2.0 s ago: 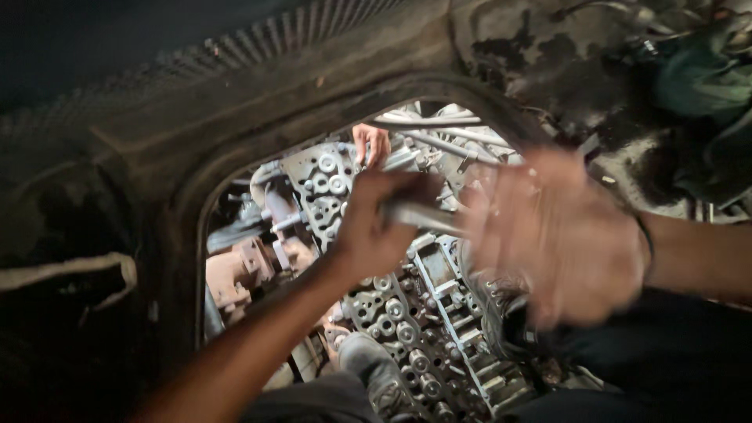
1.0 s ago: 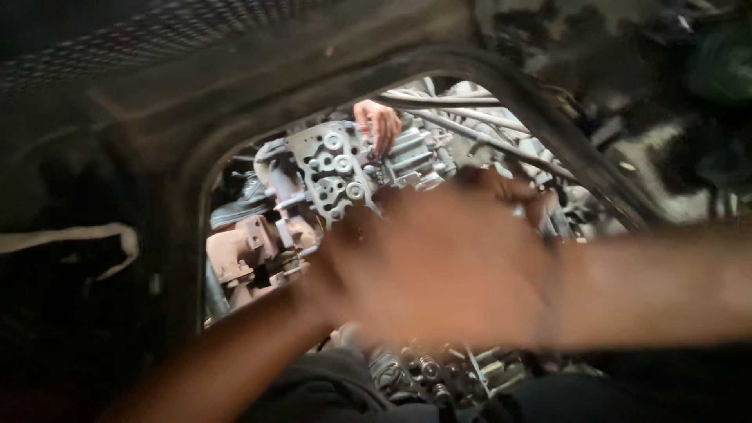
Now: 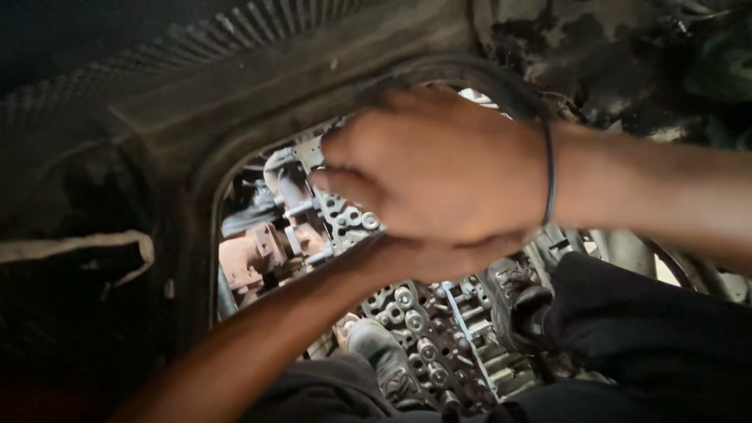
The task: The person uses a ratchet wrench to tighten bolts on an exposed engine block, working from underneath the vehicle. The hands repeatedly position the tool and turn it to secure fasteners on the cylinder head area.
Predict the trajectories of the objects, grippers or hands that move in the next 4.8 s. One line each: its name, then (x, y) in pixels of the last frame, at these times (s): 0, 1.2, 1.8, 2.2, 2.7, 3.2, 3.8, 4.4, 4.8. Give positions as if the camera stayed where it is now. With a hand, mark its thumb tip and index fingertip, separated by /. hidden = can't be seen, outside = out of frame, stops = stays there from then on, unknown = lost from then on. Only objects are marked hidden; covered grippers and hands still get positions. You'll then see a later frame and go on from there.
L-shaped metal socket wrench: hidden (452, 187) (444, 186) (444, 189) (445, 192) (434, 224) (473, 245) (487, 227) (534, 192)
left hand: (532, 245)/(522, 242) (483, 170)/(489, 178) (455, 186)/(463, 192) (524, 237)/(518, 235) (456, 192)/(460, 178) (478, 189)/(432, 224) (506, 207)/(465, 234) (530, 198)/(493, 227) (566, 176)/(542, 207)
right hand: (366, 181)/(392, 189) (480, 298)/(446, 261) (497, 196)/(460, 157) (378, 220)/(398, 204) (530, 235)/(490, 193) (461, 348)/(484, 327) (490, 355)/(502, 342) (444, 370)/(459, 357) (488, 314)/(532, 326)

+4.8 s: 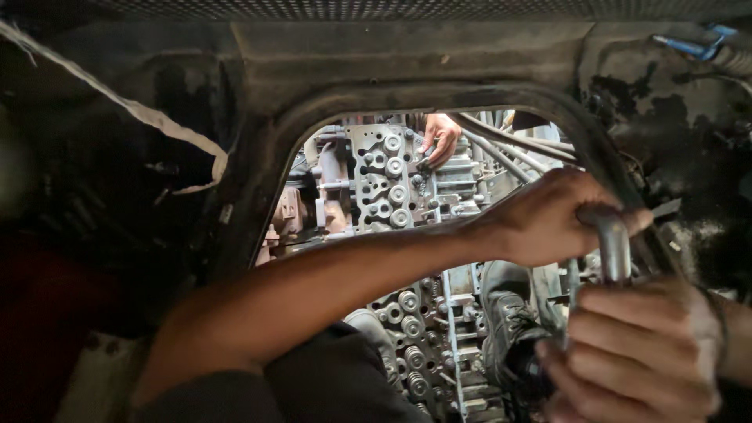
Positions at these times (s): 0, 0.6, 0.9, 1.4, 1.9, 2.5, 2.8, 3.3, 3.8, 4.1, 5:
L-shaped metal socket wrench: (612, 239) (713, 283) (719, 268) (721, 282) (576, 337) (699, 279) (656, 273) (661, 268) (648, 292) (633, 233) (617, 281)
left hand: (649, 233)/(604, 255) (698, 282)/(686, 292) (708, 295)/(728, 276) (697, 299)/(696, 306) (684, 314)/(670, 310) (674, 284)/(652, 292) (659, 338)/(641, 324) (625, 295)/(608, 292) (641, 286)/(622, 294) (659, 288)/(600, 293) (642, 274)/(598, 283)
right hand: (536, 337)/(577, 360) (620, 392)/(648, 371) (627, 403)/(649, 375) (625, 405)/(635, 367) (544, 362)/(546, 304) (644, 296)/(627, 259) (677, 259)/(658, 223) (683, 266)/(644, 228) (681, 306)/(631, 273) (680, 257)/(640, 230) (646, 320)/(617, 295)

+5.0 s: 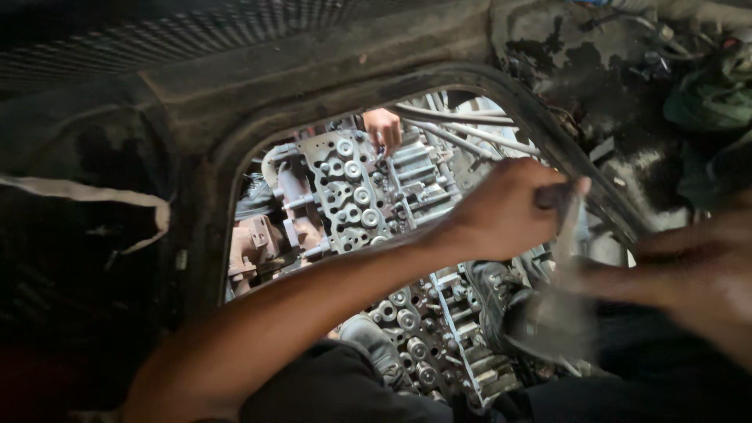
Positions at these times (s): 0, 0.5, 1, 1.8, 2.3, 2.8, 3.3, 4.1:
L-shaped metal socket wrench: (569, 223) (583, 192) (594, 199) (581, 193) (563, 231) (583, 221) (578, 205) hidden
left hand: (588, 210)/(554, 230) (590, 224)/(562, 242) (591, 225)/(579, 227) (577, 217)/(563, 226) (580, 216)/(560, 234) (587, 236)/(561, 241) (574, 229)/(562, 233) (581, 251)/(555, 258)
right hand: (606, 253)/(577, 237) (634, 180)/(586, 165) (618, 162)/(583, 159) (611, 172)/(575, 167) (593, 260)/(542, 251) (605, 221)/(560, 212) (623, 204)/(583, 188) (497, 248)/(466, 220)

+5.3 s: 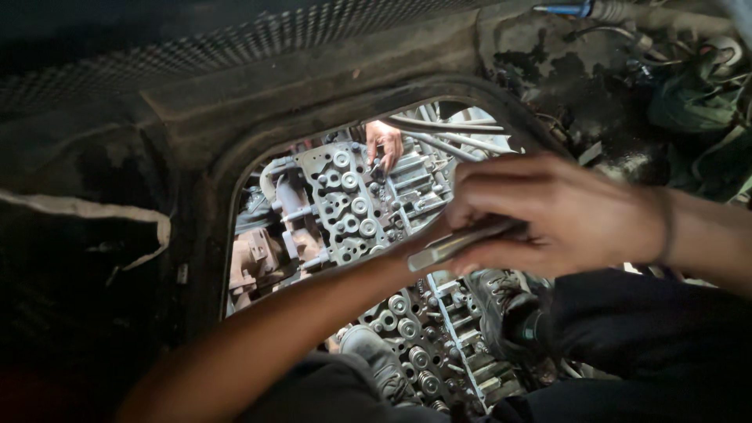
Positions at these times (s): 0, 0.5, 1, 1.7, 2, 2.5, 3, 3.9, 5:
L-shaped metal socket wrench: (470, 239) (490, 241) (524, 203) (519, 190) (550, 166) (495, 116) (513, 88) (493, 103) (429, 50)
left hand: (569, 255)/(539, 166) (480, 201)/(531, 160) (532, 173)/(603, 183) (535, 139)/(595, 167) (489, 129)/(554, 140) (443, 83)/(491, 122) (425, 112)/(473, 102) (472, 150)/(467, 134) (497, 138)/(493, 141)
right hand: (466, 277)/(454, 235) (476, 279)/(464, 270) (488, 209)/(477, 187) (482, 194)/(477, 177) (495, 166)/(498, 152) (450, 118)/(459, 116) (467, 89)/(477, 106) (566, 66)/(543, 94) (425, 66)/(425, 63)

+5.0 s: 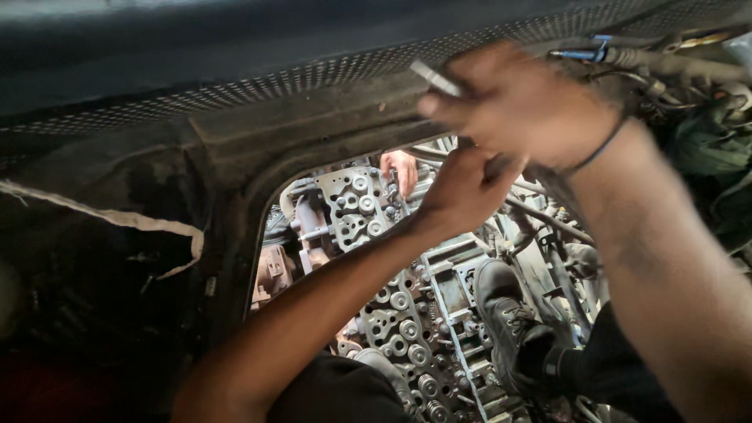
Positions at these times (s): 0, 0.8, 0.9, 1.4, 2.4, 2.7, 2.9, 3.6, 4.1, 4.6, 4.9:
L-shaped metal socket wrench: (452, 89) (476, 124) (476, 107) (510, 162) (426, 132) (525, 161) (501, 152) (519, 150) (505, 166) (509, 163) (511, 162)
left hand: (513, 171)/(510, 173) (520, 183)/(521, 174) (523, 179)/(526, 169) (501, 169)/(496, 169) (522, 172)/(519, 169) (512, 174)/(511, 175) (502, 171)/(501, 170) (509, 171)/(507, 161) (526, 173)/(516, 170) (498, 174)/(499, 171) (515, 184)/(505, 188)
right hand: (450, 106)/(450, 102) (440, 141)/(450, 140) (448, 119)/(452, 133) (567, 168)/(538, 152) (432, 131)/(442, 126) (588, 82)/(561, 90) (473, 211)/(472, 200) (585, 143)/(548, 159) (445, 106)/(458, 124) (395, 192)/(418, 167) (460, 84)/(459, 94)

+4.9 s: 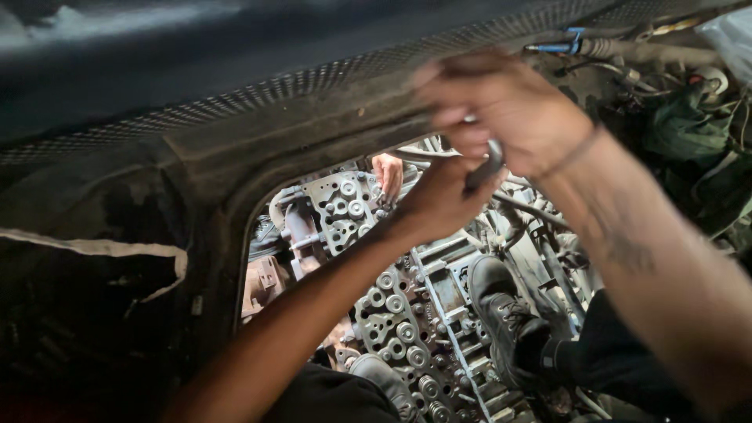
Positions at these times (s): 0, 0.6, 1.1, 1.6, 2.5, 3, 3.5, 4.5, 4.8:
L-shaped metal socket wrench: (491, 159) (410, 110) (452, 130) (498, 152) (474, 160) (528, 160) (388, 139) (499, 151) (471, 143)
left hand: (497, 179)/(488, 185) (496, 172)/(485, 182) (488, 167)/(484, 172) (482, 164)/(475, 171) (475, 156)/(455, 141) (492, 191)/(489, 186) (481, 168)/(484, 156) (495, 174)/(490, 178) (461, 144)/(466, 134)
right hand: (432, 85)/(432, 95) (401, 106)/(407, 113) (378, 176)/(393, 168) (563, 152)/(538, 146) (379, 236)/(405, 197) (562, 76)/(548, 85) (402, 128)/(418, 132) (441, 68)/(437, 77) (540, 144)/(532, 141)

